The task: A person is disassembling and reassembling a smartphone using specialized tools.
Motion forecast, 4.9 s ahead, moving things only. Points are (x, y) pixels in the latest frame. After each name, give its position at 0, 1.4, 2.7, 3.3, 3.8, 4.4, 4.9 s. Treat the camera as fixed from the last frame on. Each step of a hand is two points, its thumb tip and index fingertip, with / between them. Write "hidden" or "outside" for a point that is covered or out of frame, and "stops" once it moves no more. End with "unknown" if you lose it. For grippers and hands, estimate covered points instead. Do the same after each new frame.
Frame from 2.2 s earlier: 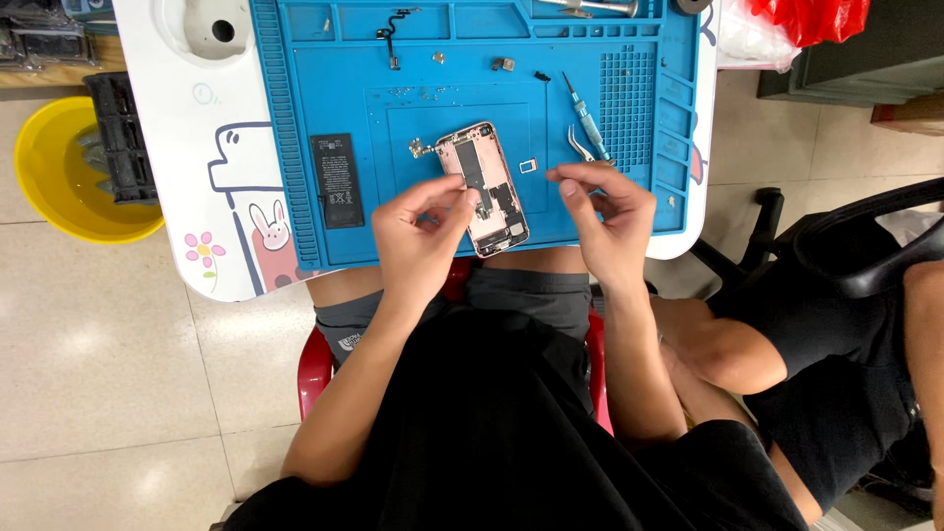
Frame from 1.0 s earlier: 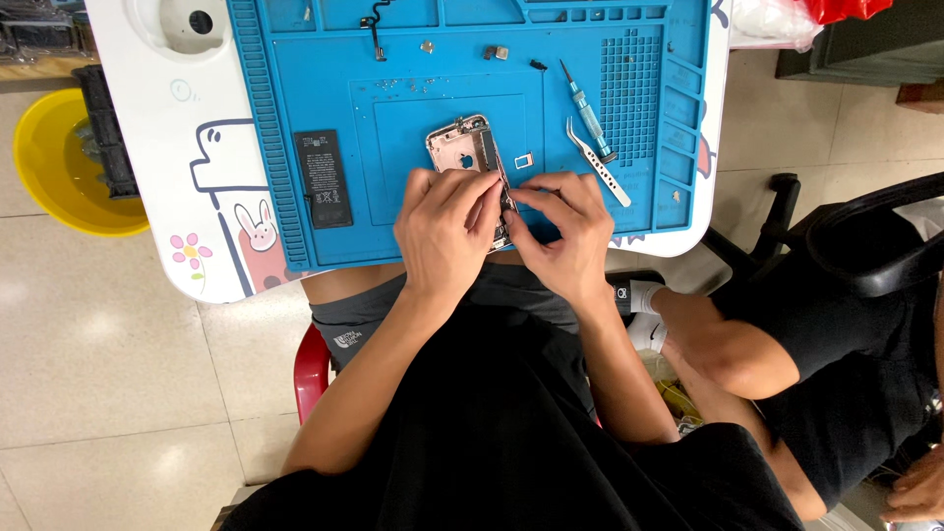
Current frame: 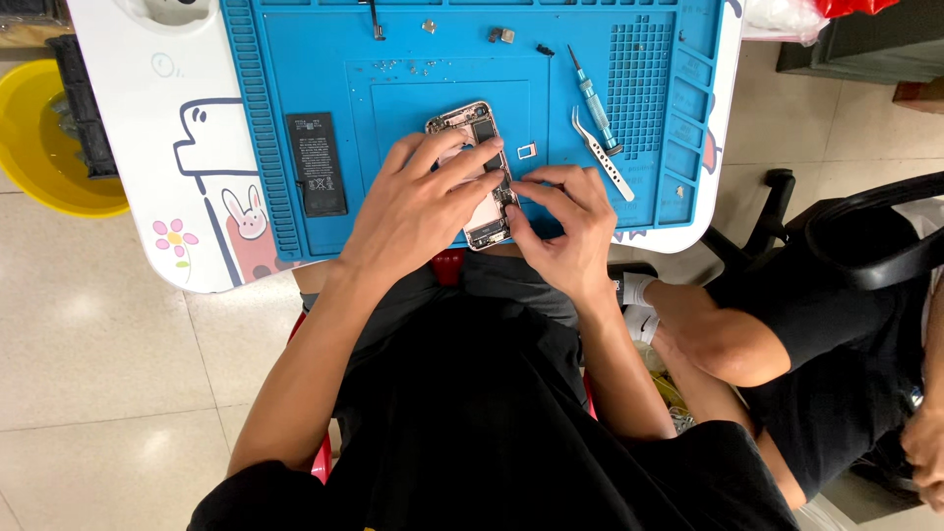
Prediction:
pink phone housing: (474, 176) (480, 182) (480, 199) stops
black logic board: (490, 153) (493, 159) (476, 178) (475, 177) (477, 175) (476, 176) (468, 177)
left hand: (486, 179)/(492, 177) (470, 158)/(462, 159) (467, 183)/(466, 173) (468, 182)/(466, 175) (470, 175)/(467, 183) (464, 176)/(463, 185) (436, 186)/(451, 189)
right hand: (513, 198)/(511, 185) (519, 220)/(532, 191) (504, 221)/(507, 184) (502, 221)/(505, 183) (502, 219)/(503, 179) (500, 220)/(503, 179) (492, 236)/(502, 184)

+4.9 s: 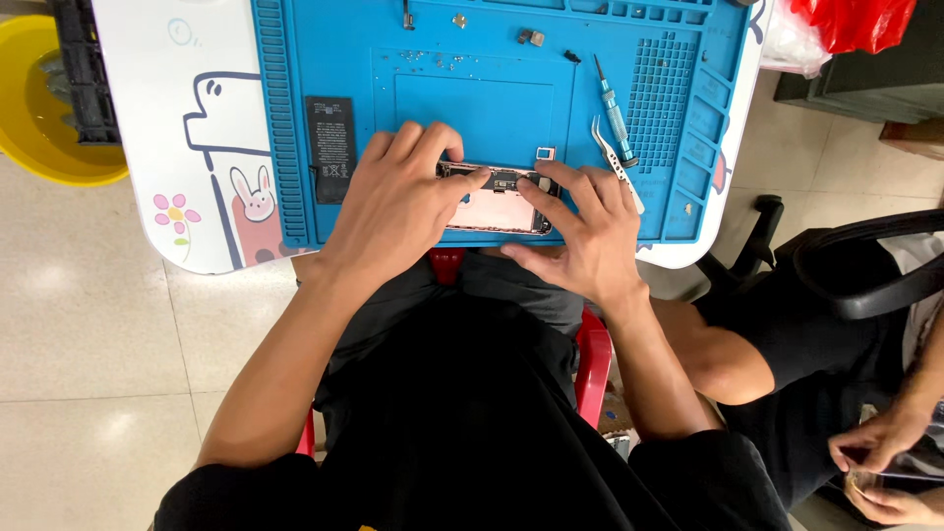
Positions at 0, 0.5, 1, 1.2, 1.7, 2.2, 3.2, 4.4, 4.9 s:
black logic board: (485, 177) (494, 176) (499, 175) (499, 176) (492, 180) (492, 179) (500, 176) (482, 126) (472, 129)
left hand: (452, 183)/(468, 187) (487, 168)/(474, 190) (493, 170)/(485, 180) (489, 179)/(485, 184) (477, 194)/(469, 176) (471, 187)/(462, 180) (468, 181)/(457, 184) (417, 147)/(406, 129) (452, 205)/(453, 194)
right hand: (504, 239)/(519, 187) (499, 244)/(517, 186) (502, 244)/(520, 183) (503, 244)/(520, 184) (505, 244)/(521, 185) (500, 248)/(521, 185) (509, 199)/(526, 182) (521, 129)/(516, 143) (437, 41)/(452, 42)

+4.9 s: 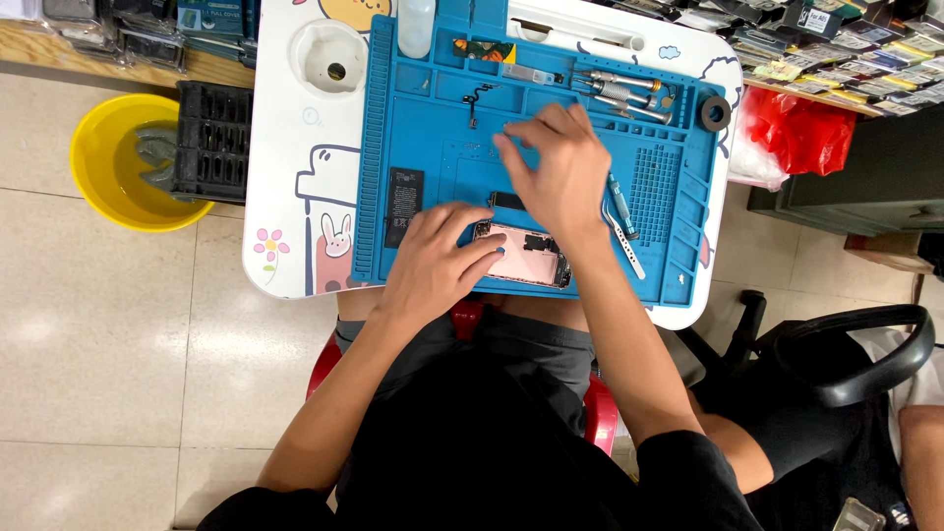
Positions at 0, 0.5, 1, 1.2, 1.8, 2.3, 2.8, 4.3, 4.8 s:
black logic board: (507, 201) (507, 201) (507, 201) (507, 201) (507, 201) (515, 199) (500, 103) (495, 96) (495, 96)
thin black flex cable: (474, 102) (476, 102) (517, 164) (509, 242) (512, 246) (505, 255) (500, 268) (577, 285) (566, 289)
left hand: (499, 250)/(499, 243) (493, 249)/(494, 231) (488, 238)/(496, 219) (522, 258)/(512, 219) (513, 256)/(509, 228) (508, 267)/(509, 233) (500, 281)/(504, 251) (573, 291)/(576, 275) (555, 283)/(572, 289)
right hand: (500, 135)/(510, 136) (484, 110)/(488, 123) (517, 174)/(520, 183) (522, 235)/(530, 233) (561, 234)/(551, 217) (545, 207)/(545, 200) (531, 116)/(533, 113) (603, 279)/(597, 283) (594, 283)/(587, 296)

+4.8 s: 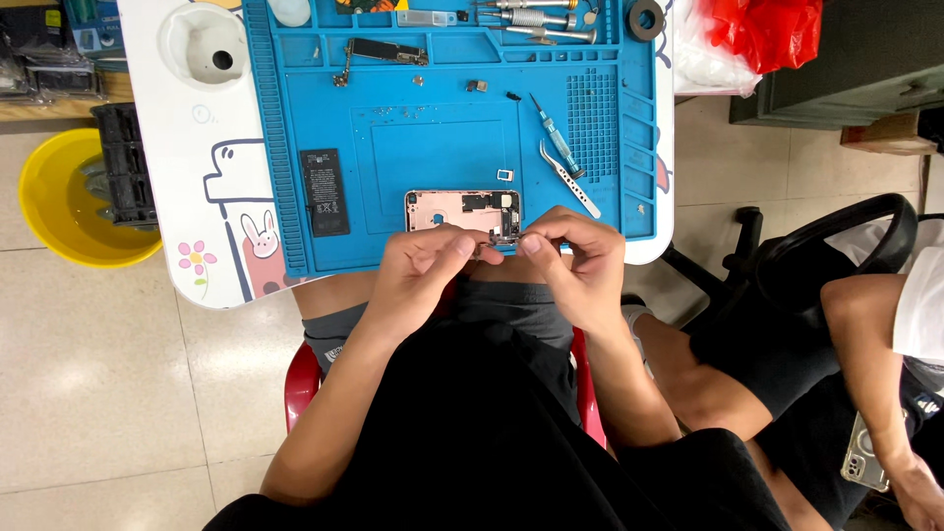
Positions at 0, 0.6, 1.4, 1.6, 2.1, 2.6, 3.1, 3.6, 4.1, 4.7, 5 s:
thin black flex cable: (496, 245) (500, 249) (494, 275) (494, 272) (483, 262) (481, 261) (476, 258) (459, 242) (446, 216) (446, 199) (448, 194)
left hand: (477, 242)/(500, 244) (488, 263)/(497, 242) (495, 288)/(495, 263) (489, 280)/(492, 259) (480, 279)/(482, 262) (477, 276)/(477, 260) (472, 278)/(471, 262) (451, 256)/(453, 243) (428, 192)/(439, 197) (438, 201)/(428, 214) (437, 196)/(429, 208)
right hand: (523, 233)/(519, 249) (523, 239)/(519, 251) (528, 292)/(505, 289) (520, 294)/(500, 294) (503, 247)/(485, 217) (489, 253)/(483, 248) (489, 251)/(490, 240) (480, 226)/(472, 226) (467, 201)/(463, 204) (459, 200)/(460, 200) (469, 192)/(468, 194)

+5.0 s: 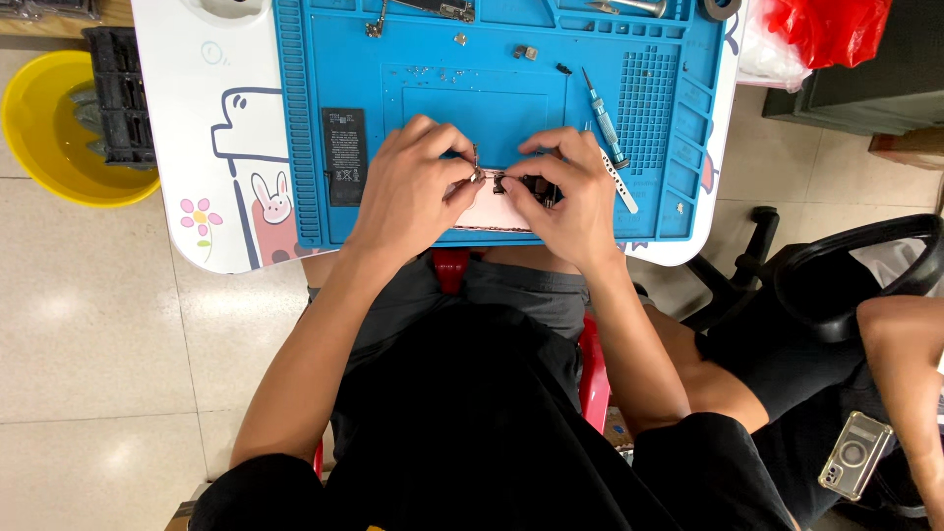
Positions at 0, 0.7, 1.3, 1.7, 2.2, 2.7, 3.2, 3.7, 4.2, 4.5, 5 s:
left hand: (472, 175)/(462, 187) (482, 175)/(472, 167) (459, 221)/(471, 186) (470, 199)/(469, 194) (475, 171)/(474, 171) (471, 165)/(472, 174) (481, 171)/(477, 175) (477, 176)/(476, 178) (475, 177)/(474, 179) (477, 171)/(478, 178) (483, 183)/(480, 187)

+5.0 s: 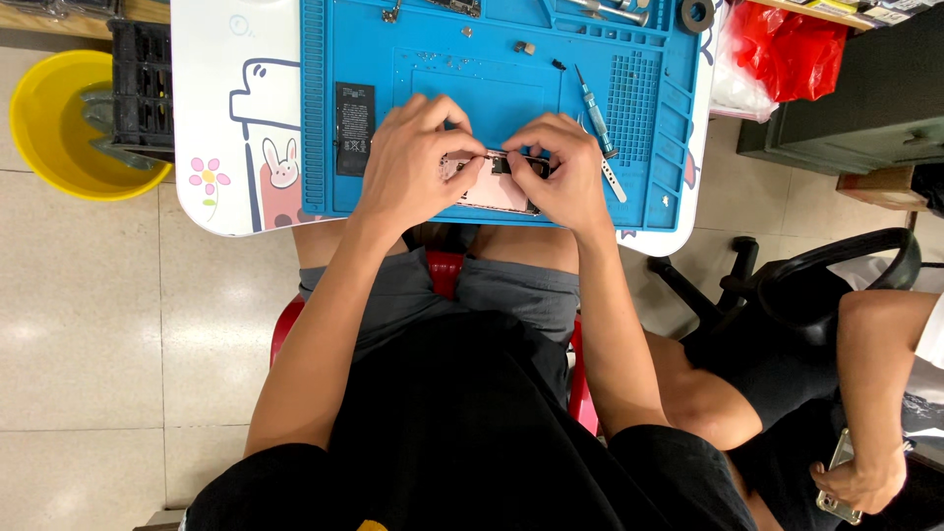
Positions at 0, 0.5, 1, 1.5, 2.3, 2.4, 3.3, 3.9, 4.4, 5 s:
left hand: (483, 153)/(480, 157) (484, 151)/(477, 157) (481, 161)/(479, 165) (487, 160)/(484, 160) (481, 153)/(475, 160) (482, 156)/(469, 162) (482, 140)/(480, 147) (481, 143)/(478, 150) (449, 145)/(463, 168) (452, 143)/(460, 168)
right hand: (516, 152)/(504, 152) (512, 159)/(502, 155) (508, 162)/(506, 166) (511, 151)/(517, 158) (506, 157)/(505, 159) (509, 159)/(505, 160) (506, 148)/(501, 156) (507, 144)/(501, 151) (517, 137)/(527, 166) (516, 149)/(510, 155)

